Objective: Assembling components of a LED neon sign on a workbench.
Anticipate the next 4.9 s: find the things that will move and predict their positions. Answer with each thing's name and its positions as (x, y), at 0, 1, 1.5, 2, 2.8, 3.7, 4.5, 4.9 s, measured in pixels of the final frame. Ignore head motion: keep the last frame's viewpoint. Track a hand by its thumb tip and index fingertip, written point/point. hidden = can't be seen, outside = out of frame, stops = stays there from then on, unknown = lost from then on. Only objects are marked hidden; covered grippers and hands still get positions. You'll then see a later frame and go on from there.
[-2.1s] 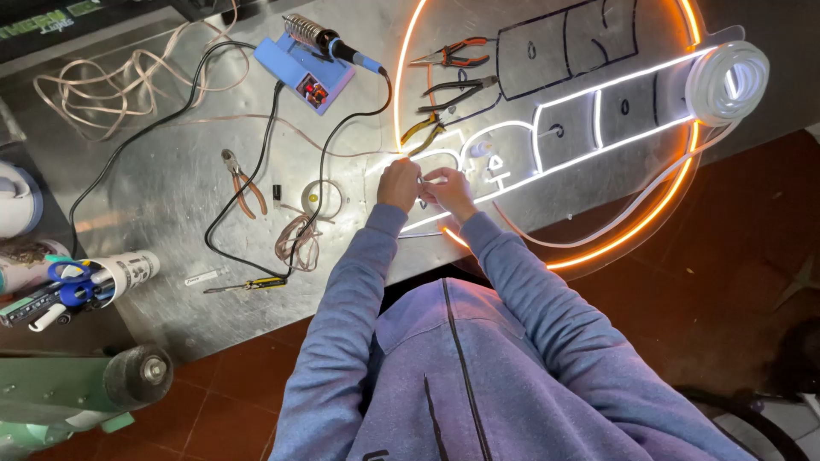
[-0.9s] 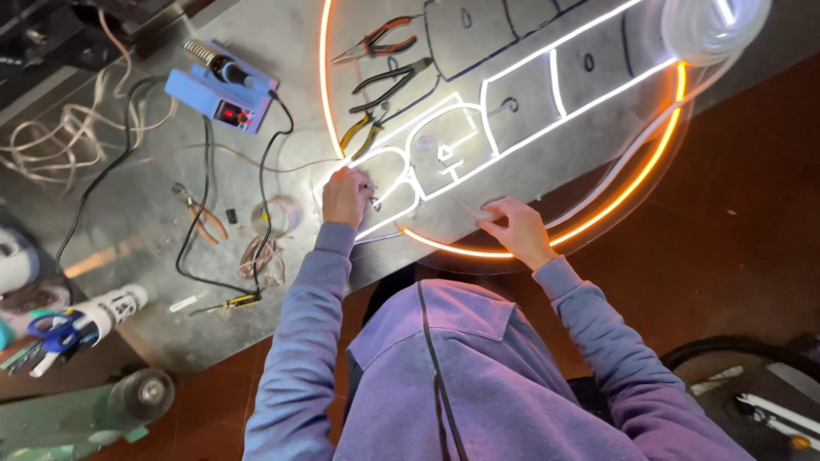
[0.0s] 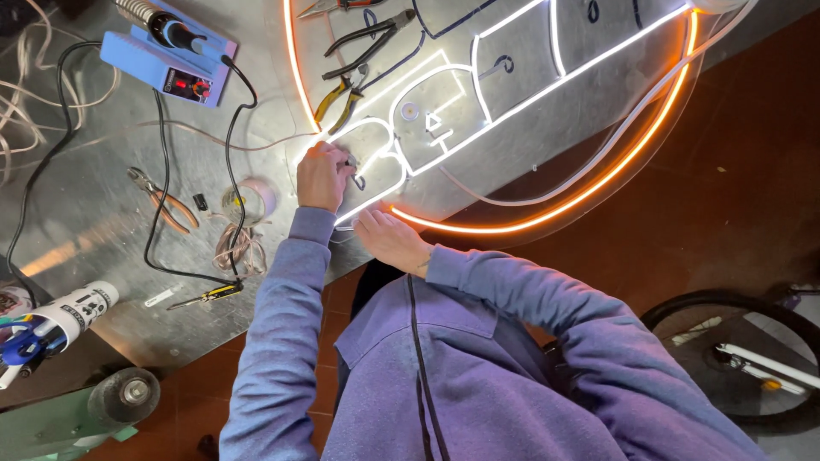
right hand: (368, 231)/(363, 227) (482, 161)/(469, 167) (477, 164)/(466, 174) (473, 166)/(463, 175) (468, 170)/(461, 179) (466, 181)/(466, 186) (457, 185)/(464, 186) (458, 185)/(464, 185)

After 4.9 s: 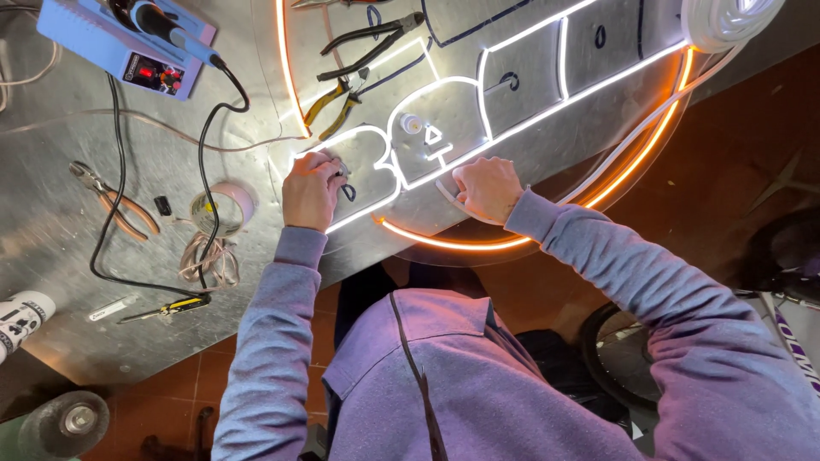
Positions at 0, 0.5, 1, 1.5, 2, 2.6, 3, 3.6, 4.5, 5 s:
right hand: (460, 194)/(468, 194) (460, 195)/(467, 195) (458, 193)/(468, 190) (458, 194)/(470, 191) (466, 196)/(469, 201) (479, 197)/(480, 199) (483, 196)/(484, 198) (481, 198)/(492, 199) (489, 200)/(497, 200) (479, 204)/(486, 204)

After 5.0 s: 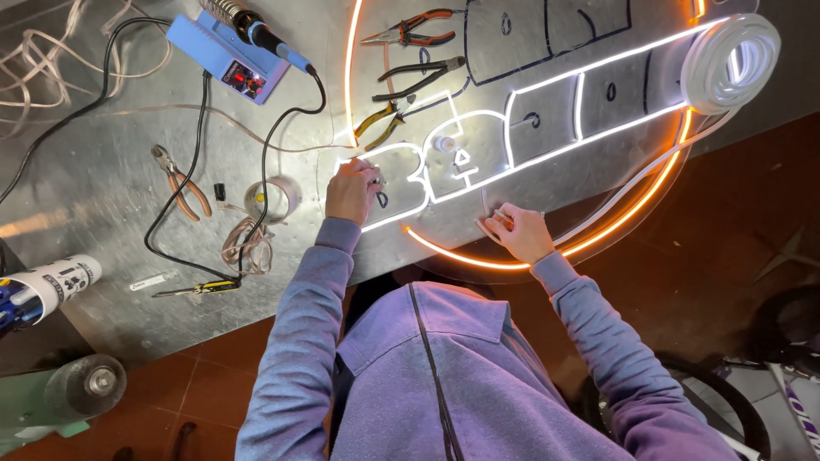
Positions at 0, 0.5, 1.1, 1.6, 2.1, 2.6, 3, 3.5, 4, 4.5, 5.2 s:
thin metal craft knife: (502, 220) (497, 203) (518, 202) stops
right hand: (490, 222)/(496, 224) (502, 212)/(500, 203) (390, 181)/(391, 177) (378, 179)/(381, 180) (380, 179)/(384, 178) (376, 181)/(380, 182) (379, 179)/(382, 183) (382, 179)/(383, 183) stops

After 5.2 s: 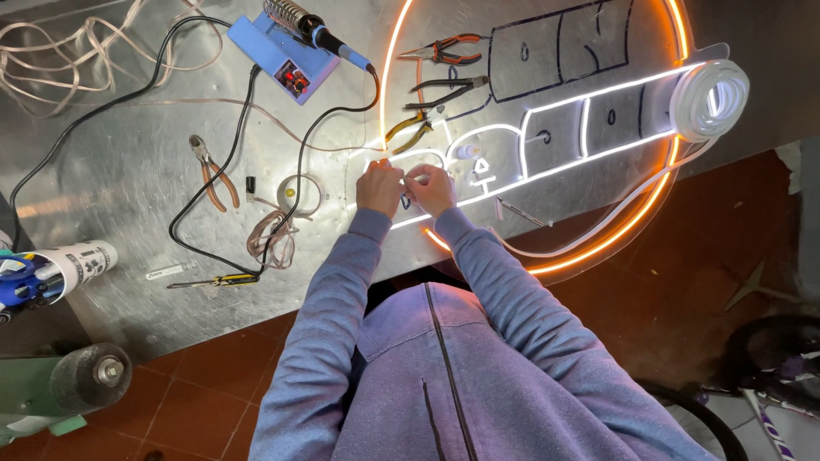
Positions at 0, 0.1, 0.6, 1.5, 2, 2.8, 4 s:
black-handled pliers: (452, 90) (452, 90) (452, 90) (452, 90) (452, 90) (463, 83) (601, 63)
small white LED neon piece: (402, 181) (403, 181) (405, 182) (405, 181) (411, 181) (419, 181) (418, 177)
left hand: (400, 185)/(400, 179) (401, 183)/(400, 180) (401, 182)/(402, 181) (407, 185)/(405, 181) (413, 185)/(410, 181) (424, 187)/(422, 177) (422, 182)/(419, 175)
right hand: (409, 181)/(407, 180) (411, 179)/(408, 178) (415, 187)/(411, 179) (459, 209)/(454, 202) (515, 137)/(518, 126) (488, 89)/(483, 70) (445, 93)/(445, 80)

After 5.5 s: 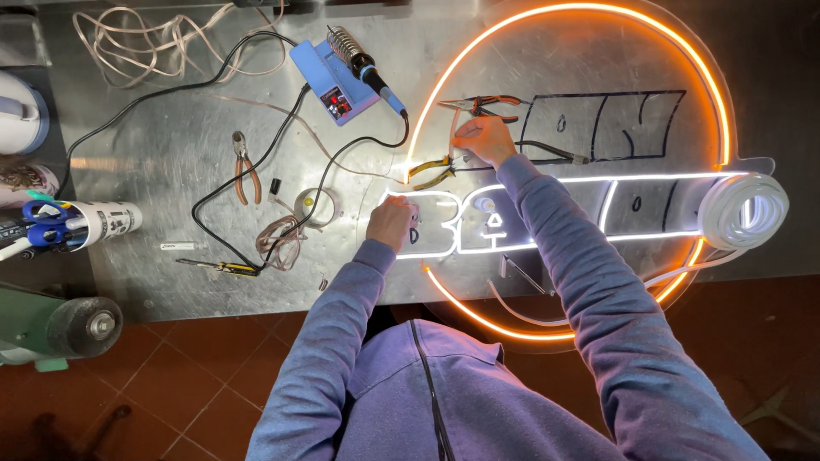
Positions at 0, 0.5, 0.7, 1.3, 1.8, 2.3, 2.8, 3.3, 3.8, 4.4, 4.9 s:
orange and black needle-nose pliers: (477, 105) (477, 105) (477, 105) (484, 108) (519, 81) (522, 80) (522, 80) (521, 78) (494, 97) (487, 103) (485, 102)
right hand: (455, 144)/(459, 135) (454, 149)/(460, 145) (464, 133)/(470, 130) (497, 124)/(494, 95) (529, 96)/(531, 72) (473, 99)/(477, 96) (469, 104)/(477, 101) (515, 95)/(522, 62) (502, 110)/(497, 84) (494, 118)/(488, 89) (479, 109)/(479, 83)

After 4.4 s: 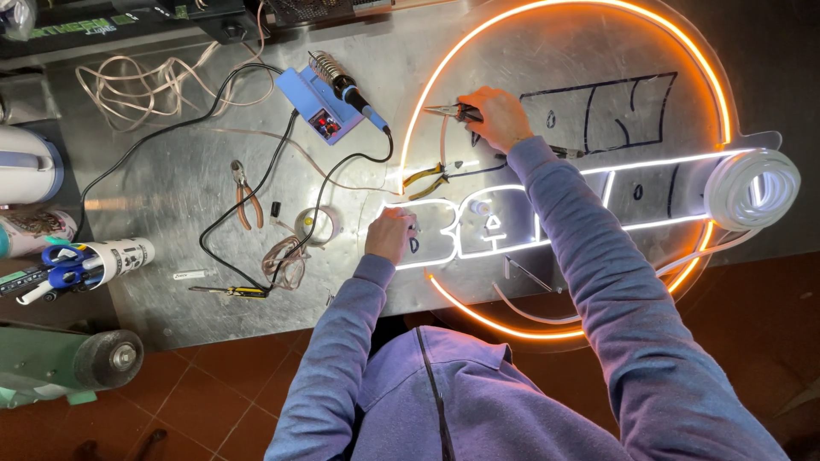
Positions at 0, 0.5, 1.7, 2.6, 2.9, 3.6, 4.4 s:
right hand: (471, 126)/(461, 99) (452, 120)/(450, 95) (449, 111)/(448, 95) (454, 175)/(441, 158) (454, 174)/(440, 159) (452, 177)/(437, 144) (461, 176)/(432, 131)

